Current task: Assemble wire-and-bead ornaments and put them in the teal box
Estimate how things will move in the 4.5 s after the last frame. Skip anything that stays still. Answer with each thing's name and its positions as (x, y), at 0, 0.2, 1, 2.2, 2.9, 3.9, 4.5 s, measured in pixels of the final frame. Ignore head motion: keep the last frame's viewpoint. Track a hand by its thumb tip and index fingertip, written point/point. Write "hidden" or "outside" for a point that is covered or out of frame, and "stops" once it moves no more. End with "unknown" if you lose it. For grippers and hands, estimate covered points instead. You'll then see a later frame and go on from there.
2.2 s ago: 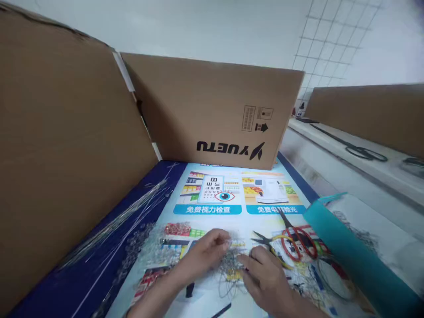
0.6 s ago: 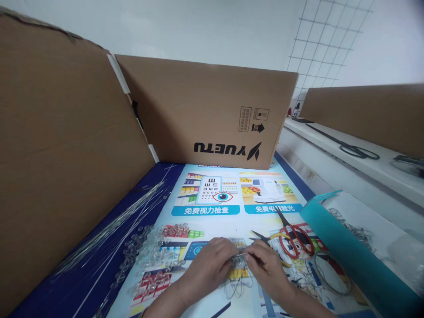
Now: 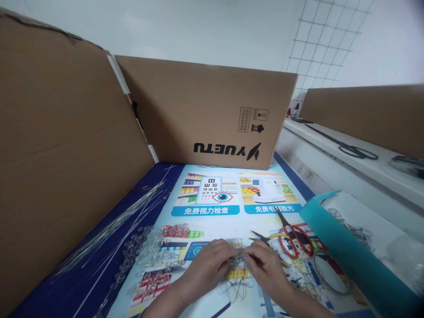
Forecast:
left hand: (226, 261)/(238, 259) (228, 262)/(238, 261) (236, 269)/(237, 253) (228, 262)/(234, 253) (225, 244)/(228, 245) stops
right hand: (248, 257)/(244, 260) (248, 260)/(245, 262) (246, 260)/(246, 263) (247, 260)/(249, 268) (247, 260)/(247, 264) (247, 263)/(246, 268) (251, 273)/(244, 269)

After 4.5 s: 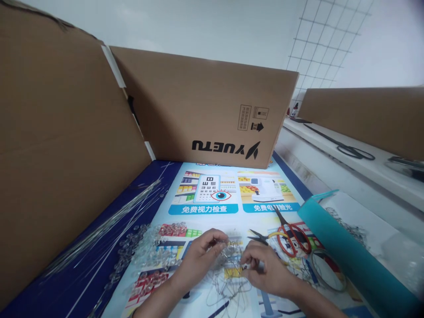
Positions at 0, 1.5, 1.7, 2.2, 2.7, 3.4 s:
wire-and-clear-bead ornament: (230, 263) (233, 252) (234, 253) (242, 251) (242, 256) (240, 258)
left hand: (224, 244)/(228, 242) (220, 255)/(222, 229) (223, 263)/(221, 249) (233, 252)/(225, 257) (236, 262)/(226, 268) (234, 269)/(222, 266)
right hand: (250, 272)/(244, 268) (250, 258)/(253, 261) (249, 250)/(257, 256) (252, 243)/(260, 251) (255, 245)/(263, 251) (252, 247)/(255, 231)

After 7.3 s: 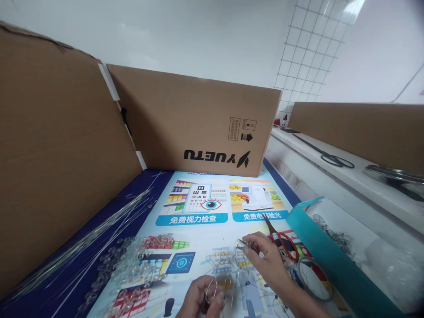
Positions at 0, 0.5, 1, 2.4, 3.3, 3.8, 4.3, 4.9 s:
wire-and-clear-bead ornament: (227, 268) (227, 268) (233, 273) (241, 266) (239, 264) (241, 264) (241, 263) (240, 260)
right hand: (247, 248)/(244, 242) (249, 243)/(248, 241) (249, 246)/(245, 244) (248, 240)/(243, 242) (249, 251)/(247, 241) (253, 236)/(254, 240) (251, 239)/(252, 243) (250, 241)/(252, 240)

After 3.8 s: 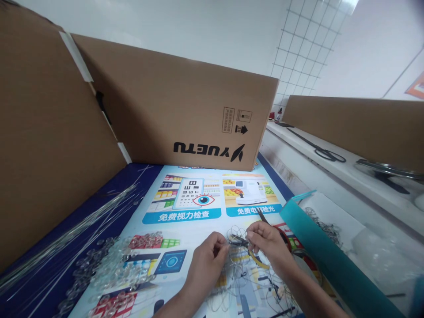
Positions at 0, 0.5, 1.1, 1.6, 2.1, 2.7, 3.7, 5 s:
wire-and-clear-bead ornament: (235, 261) (235, 261) (234, 257) (233, 256) (232, 253) (232, 252) (230, 252) (225, 248)
left hand: (227, 246)/(226, 249) (228, 249)/(232, 246) (227, 242)/(229, 246) (226, 244)/(229, 249) (227, 251)/(231, 231) (226, 238)/(230, 237) (227, 238)/(224, 238) (220, 243)/(223, 233)
right hand: (248, 232)/(248, 235) (246, 236)/(246, 239) (245, 238)/(246, 237) (243, 246)/(244, 232) (245, 251)/(241, 243) (243, 254)/(237, 243) (250, 243)/(247, 238) (236, 255)/(234, 240)

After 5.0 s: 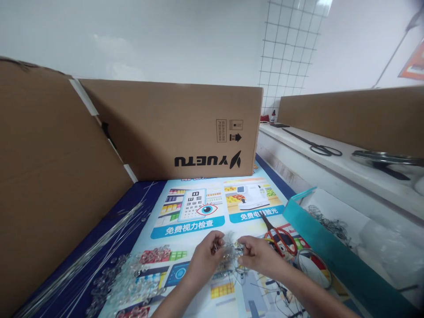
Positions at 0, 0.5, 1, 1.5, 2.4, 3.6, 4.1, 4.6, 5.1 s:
wire-and-clear-bead ornament: (229, 254) (233, 253) (233, 254) (229, 263) (223, 268) (228, 266) (228, 267) (228, 267) (224, 269)
left hand: (223, 250)/(225, 240) (226, 244)/(227, 237) (230, 248)/(227, 237) (224, 264)/(219, 260) (207, 274)/(211, 271) (221, 295)/(222, 297) (219, 293)/(227, 280) (215, 291)/(224, 269) (221, 277)/(217, 266)
right hand: (241, 260)/(237, 246) (243, 256)/(242, 246) (243, 257)/(240, 245) (241, 270)/(235, 255) (238, 265)/(234, 253) (248, 265)/(236, 248) (251, 264)/(238, 250) (250, 278)/(241, 270) (243, 278)/(237, 260)

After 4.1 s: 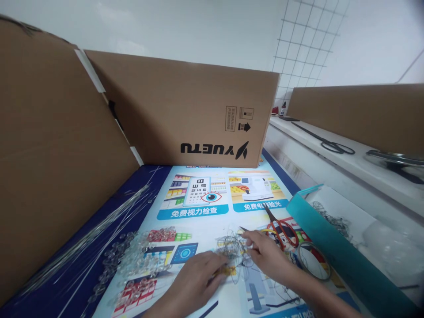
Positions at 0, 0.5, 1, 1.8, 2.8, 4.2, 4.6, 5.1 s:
left hand: (223, 275)/(231, 263) (219, 273)/(228, 253) (225, 261)/(222, 250) (219, 255)/(224, 251) (221, 253)/(227, 253) (223, 259)/(228, 263) stops
right hand: (254, 251)/(243, 238) (254, 264)/(245, 256) (247, 264)/(242, 247) (244, 268)/(237, 263) (244, 259)/(238, 250) (239, 258)/(230, 260) (240, 256)/(233, 263) (240, 257)/(235, 262)

